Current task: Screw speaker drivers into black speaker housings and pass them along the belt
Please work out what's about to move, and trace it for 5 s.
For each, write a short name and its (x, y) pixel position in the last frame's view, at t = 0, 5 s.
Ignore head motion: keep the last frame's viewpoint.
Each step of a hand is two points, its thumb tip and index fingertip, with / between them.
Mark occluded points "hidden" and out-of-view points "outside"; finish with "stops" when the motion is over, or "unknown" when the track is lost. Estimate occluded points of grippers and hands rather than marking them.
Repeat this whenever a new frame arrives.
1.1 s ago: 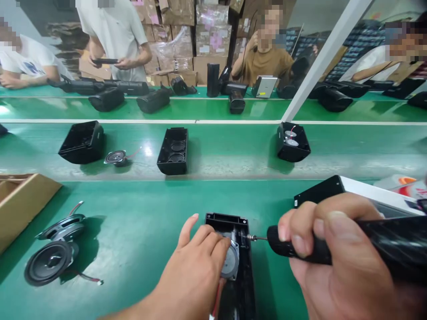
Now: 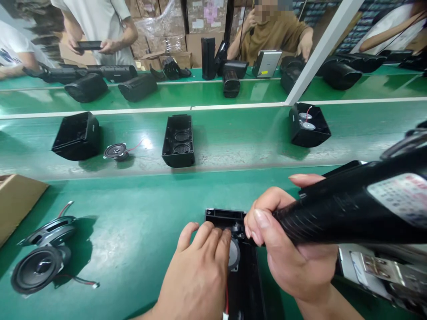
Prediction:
silver speaker driver with red wire: (227, 253) (248, 268)
silver speaker driver with red wire: (116, 152) (171, 208)
left hand: (223, 255)/(230, 232) (174, 189)/(157, 191)

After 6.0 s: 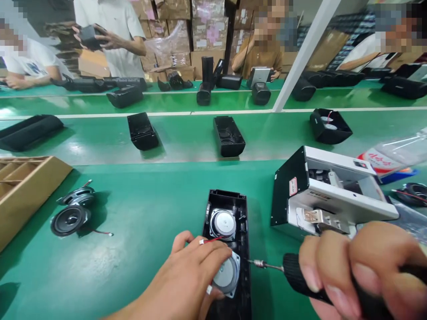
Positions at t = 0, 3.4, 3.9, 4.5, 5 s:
black electric screwdriver: (357, 286) hidden hidden hidden outside
black speaker housing: (227, 256) (230, 245) (242, 250) (205, 241) (221, 249)
silver speaker driver with red wire: (223, 223) (223, 223) (232, 210) (219, 242) (209, 268)
silver speaker driver with red wire: (224, 272) (232, 255) (223, 249) (213, 242) (219, 223)
left hand: (212, 281)/(234, 256) (217, 264)/(237, 243) (240, 249)/(260, 234) (213, 209)/(207, 219) (206, 221)/(204, 194)

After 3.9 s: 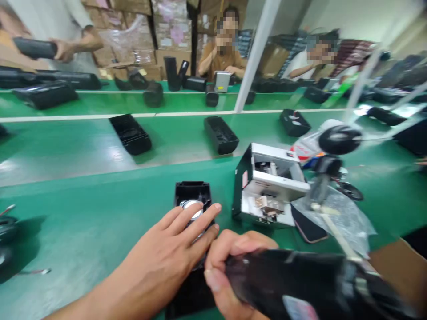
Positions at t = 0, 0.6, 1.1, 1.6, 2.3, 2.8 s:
black electric screwdriver: hidden outside (394, 215) (266, 219) (245, 198) (251, 172)
black speaker housing: (192, 249) (160, 246) (178, 252) (191, 255) stops
silver speaker driver with red wire: (191, 211) (181, 245) (173, 274) (185, 287) (185, 281) (185, 284)
silver speaker driver with red wire: (188, 250) (178, 246) (184, 226) (190, 232) stops
left hand: (201, 247)/(218, 229) (177, 213)/(171, 224) (169, 227)/(169, 199) (193, 257)/(191, 219) (190, 256)/(191, 221) (180, 262)/(190, 217)

